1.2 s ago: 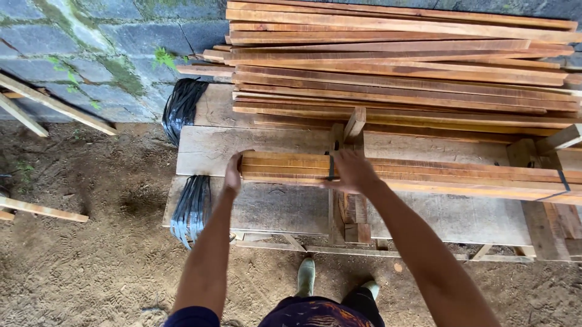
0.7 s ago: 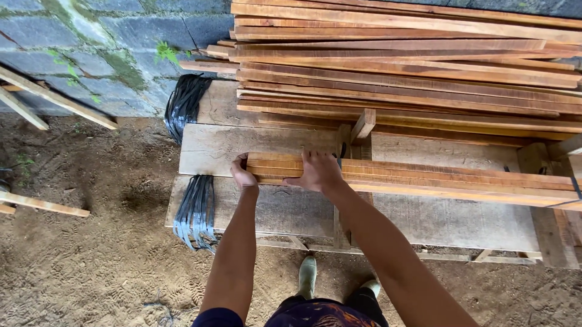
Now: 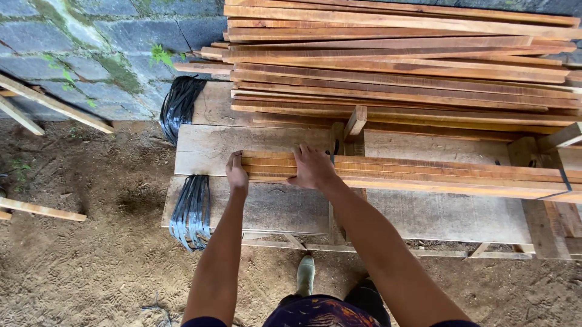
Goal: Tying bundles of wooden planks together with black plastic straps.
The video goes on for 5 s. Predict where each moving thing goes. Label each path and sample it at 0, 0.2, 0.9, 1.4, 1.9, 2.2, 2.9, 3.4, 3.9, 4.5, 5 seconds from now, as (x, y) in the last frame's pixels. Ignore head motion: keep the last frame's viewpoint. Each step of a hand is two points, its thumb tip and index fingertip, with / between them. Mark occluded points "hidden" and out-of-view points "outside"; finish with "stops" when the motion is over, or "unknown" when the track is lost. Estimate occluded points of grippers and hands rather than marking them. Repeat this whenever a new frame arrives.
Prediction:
strapped bundle of wooden planks: (466, 178) (471, 181) (465, 185) (436, 179) (440, 171) (433, 163) (437, 162) (431, 162) (433, 162) (437, 162) (425, 164)
left hand: (240, 156)/(247, 152) (245, 157)/(248, 149) (357, 185)/(350, 152) (403, 191)/(389, 161) (406, 171)/(390, 148) (391, 159)/(382, 140) (410, 164)/(412, 147) (378, 159)/(365, 144) (381, 155)/(373, 140) (399, 160)/(422, 147) (361, 175)/(379, 146)
right hand: (288, 181)/(296, 147) (296, 182)/(297, 149) (420, 196)/(421, 161) (466, 195)/(479, 167) (465, 182)/(471, 152) (460, 166)/(473, 144) (454, 167)/(457, 146) (490, 158)/(499, 146) (492, 158)/(501, 146) (491, 171)/(489, 152) (491, 179)/(490, 150)

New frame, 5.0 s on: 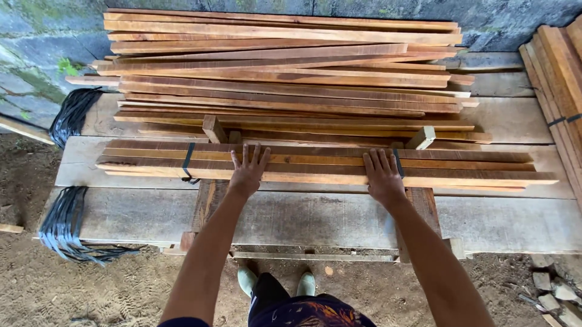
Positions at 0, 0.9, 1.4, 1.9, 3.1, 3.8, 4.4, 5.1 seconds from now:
strapped bundle of wooden planks: (311, 165) (312, 155) (311, 156) (307, 158) (305, 155) (308, 159) stops
left hand: (254, 178)/(267, 148) (250, 163)/(257, 139) (289, 166)/(271, 145) (287, 171)/(268, 147) (262, 167)/(245, 143) (259, 171)/(242, 148) (333, 179)/(327, 146) (335, 174)/(335, 144)
right hand: (374, 180)/(365, 151) (380, 169)/(371, 144) (321, 168)/(339, 146) (318, 172)/(337, 150) (350, 171)/(367, 148) (354, 174)/(368, 152) (356, 176)/(367, 149) (434, 176)/(435, 144)

